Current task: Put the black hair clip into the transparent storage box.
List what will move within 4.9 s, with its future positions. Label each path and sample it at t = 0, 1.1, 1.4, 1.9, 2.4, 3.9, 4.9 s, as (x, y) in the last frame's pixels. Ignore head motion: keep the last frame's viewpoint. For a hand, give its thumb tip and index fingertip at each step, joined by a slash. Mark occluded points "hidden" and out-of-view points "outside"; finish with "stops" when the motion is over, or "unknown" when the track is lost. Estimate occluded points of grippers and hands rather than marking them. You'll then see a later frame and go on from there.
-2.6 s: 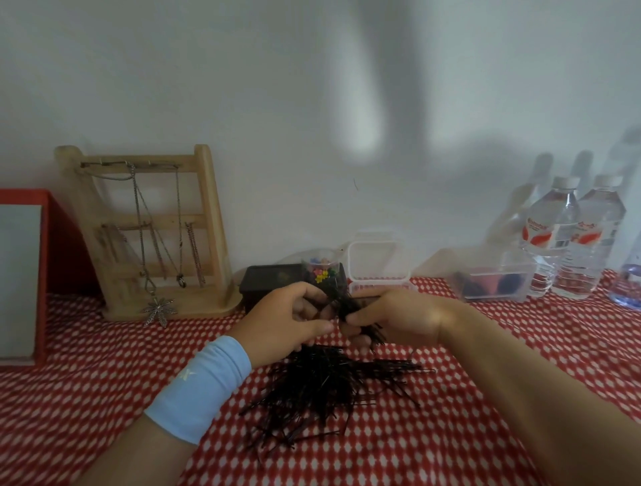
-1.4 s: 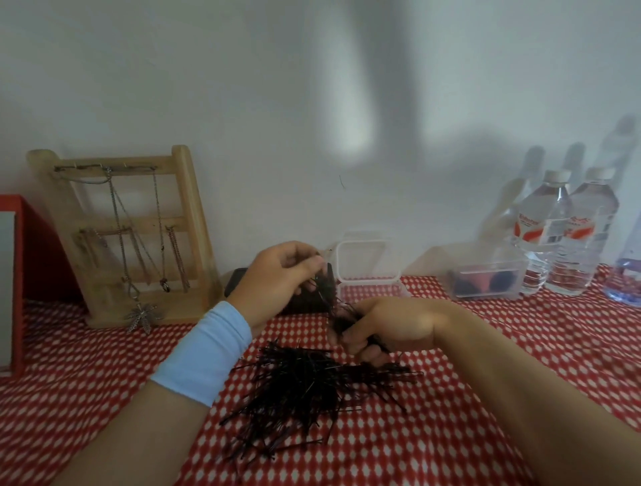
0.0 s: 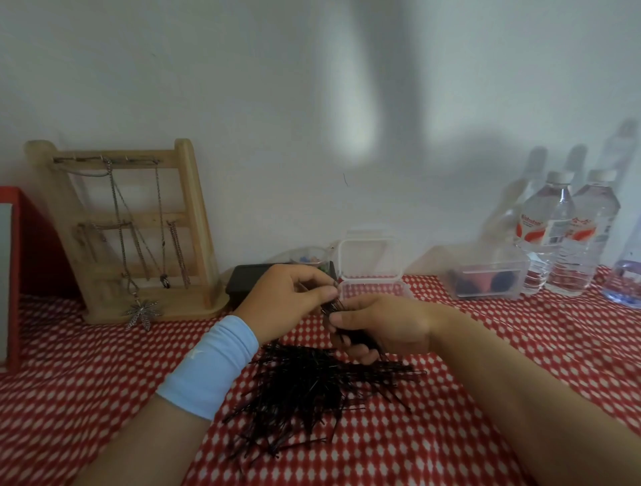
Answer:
bunch of black hair clips: (353, 332) (365, 314) (365, 311) (379, 263) (373, 269) (380, 305) hidden
loose pile of black hair clips: (301, 386) (301, 386) (301, 386) (301, 386) (301, 386) (301, 386) (290, 404)
left hand: (336, 289)/(340, 287) (341, 288)/(361, 267) (344, 286)/(358, 251) (336, 263)/(373, 297) (331, 266)/(358, 298) (374, 317)/(377, 297) (348, 383)/(341, 347)
right hand: (329, 321)/(336, 334) (345, 305)/(335, 304) (345, 302)/(329, 296) (368, 249)/(368, 244) (362, 258)/(354, 257) (398, 290)/(371, 297) (381, 377)/(370, 361)

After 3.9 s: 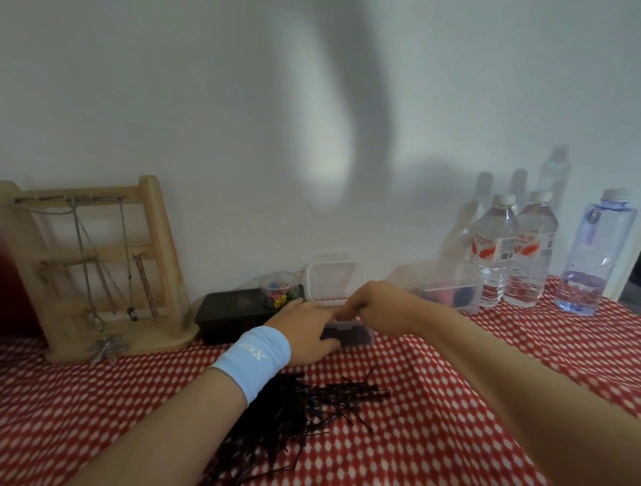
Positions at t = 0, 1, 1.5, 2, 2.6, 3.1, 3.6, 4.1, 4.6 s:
bunch of black hair clips: hidden hidden hidden hidden (293, 380) (307, 382) (307, 350) (327, 367) (319, 327)
loose pile of black hair clips: (280, 411) (254, 435) (252, 422) (245, 423) stops
left hand: (340, 339)/(344, 318) (313, 408)/(308, 371) (278, 387)/(284, 363) (280, 382)/(278, 370) (294, 401)/(290, 378) (300, 397)/(292, 374) (285, 352)/(292, 346) (261, 350)/(265, 364) (293, 329)/(298, 338)
right hand: (363, 312)/(337, 320) (346, 399)/(337, 384) (291, 368)/(289, 367) (280, 400)/(281, 374) (308, 386)/(291, 369) (318, 397)/(311, 368) (315, 357)/(317, 368) (327, 369)/(329, 388) (314, 337)/(308, 345)

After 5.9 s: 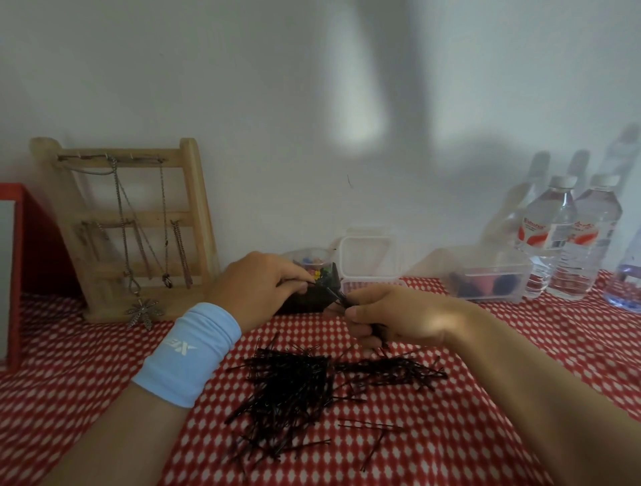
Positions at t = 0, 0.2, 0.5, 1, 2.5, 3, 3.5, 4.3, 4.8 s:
bunch of black hair clips: (353, 306) (365, 312) (356, 288) (359, 300) (380, 263) (368, 265) (381, 297) hidden hidden
bunch of black hair clips: hidden hidden hidden hidden hidden hidden hidden (386, 368) (371, 374)
left hand: (307, 283)/(318, 280) (297, 280)/(308, 284) (328, 296)/(331, 302) (326, 262)/(334, 230) (338, 242)/(360, 223) (343, 266)/(358, 255) (373, 308)/(383, 295) (377, 382)/(374, 339) (369, 426)/(373, 346)
right hand: (346, 314)/(334, 326) (351, 309)/(339, 320) (336, 271)/(332, 288) (340, 279)/(336, 305) (365, 246)/(359, 260) (373, 272)/(356, 266) (392, 285)/(379, 292) (427, 376)/(392, 354) (393, 402)/(397, 359)

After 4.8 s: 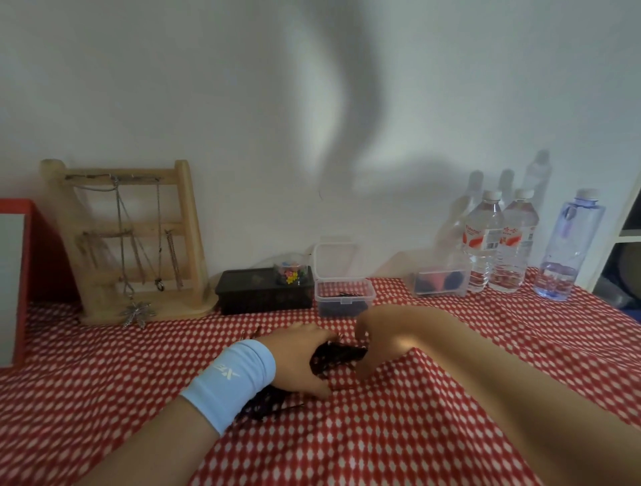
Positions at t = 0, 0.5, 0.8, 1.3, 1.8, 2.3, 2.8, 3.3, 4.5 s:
bunch of black hair clips: (339, 354) (342, 348) (335, 349) (325, 346) (325, 340) (337, 301) (336, 275) (351, 291) (344, 292)
left hand: (336, 392)/(340, 332) (346, 362)/(347, 331) (343, 365)/(341, 322) (327, 362)/(321, 337) (331, 357)/(329, 334) (342, 313)/(342, 305) (330, 280)/(336, 262) (346, 293)/(338, 297) (336, 297)/(337, 286)
right hand: (356, 374)/(362, 343) (369, 358)/(361, 341) (358, 341)/(346, 333) (335, 353)/(328, 344) (333, 348)/(327, 341) (346, 306)/(342, 307) (346, 279)/(340, 280) (350, 282)/(340, 287) (355, 282)/(345, 280)

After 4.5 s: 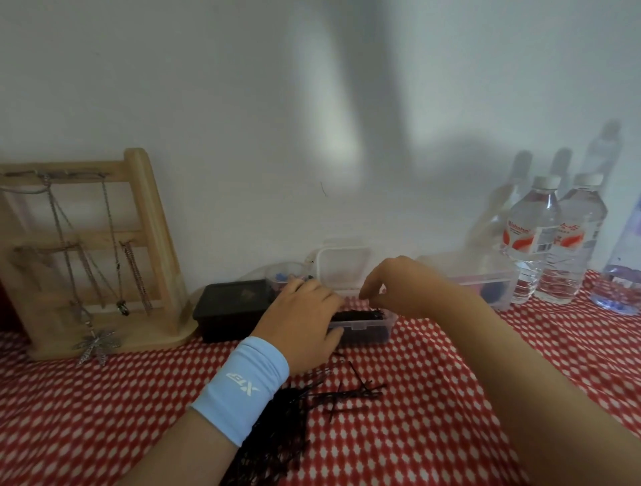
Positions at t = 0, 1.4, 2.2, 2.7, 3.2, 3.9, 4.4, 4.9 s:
bunch of black hair clips: hidden (281, 408) (277, 399) (286, 398) (282, 394) (297, 346) (313, 340) (302, 348)
loose pile of black hair clips: (278, 423) (256, 455) (270, 406) stops
left hand: (346, 324)/(346, 305) (293, 441)/(305, 361) (286, 435)/(283, 378) (289, 428)/(282, 374) (263, 423)/(270, 383) (273, 343)/(271, 342) (261, 360)/(263, 345) (274, 345)/(277, 358)
right hand: (369, 299)/(356, 296) (311, 400)/(287, 374) (282, 436)/(264, 385) (294, 416)/(279, 395) (298, 391)/(295, 384) (296, 349)/(281, 352) (296, 340)/(307, 359) (290, 352)/(301, 373)

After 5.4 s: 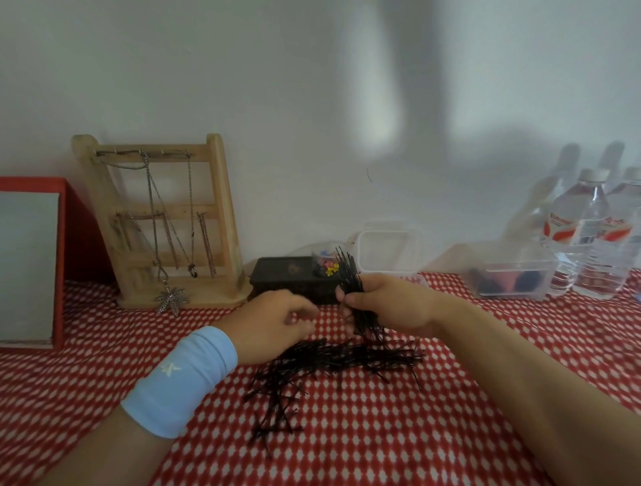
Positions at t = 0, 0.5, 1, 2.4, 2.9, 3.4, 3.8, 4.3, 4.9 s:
bunch of black hair clips: (358, 299) (368, 288) (386, 282) (414, 240) (401, 245) (391, 262) (387, 269) (395, 288) (395, 290)
left hand: (316, 323)/(324, 311) (352, 248)/(370, 227) (370, 245)/(391, 233) (375, 313)/(379, 314) (378, 267)/(399, 274) (366, 236)/(383, 225) (353, 251)/(359, 232) (382, 278)/(384, 271) (394, 297)/(397, 277)
right hand: (342, 298)/(338, 307) (351, 284)/(347, 285) (368, 272)/(365, 274) (403, 224)/(405, 223) (390, 234)/(383, 234) (374, 257)/(371, 262) (383, 274)/(380, 272) (399, 271)/(383, 274) (417, 278)/(392, 279)

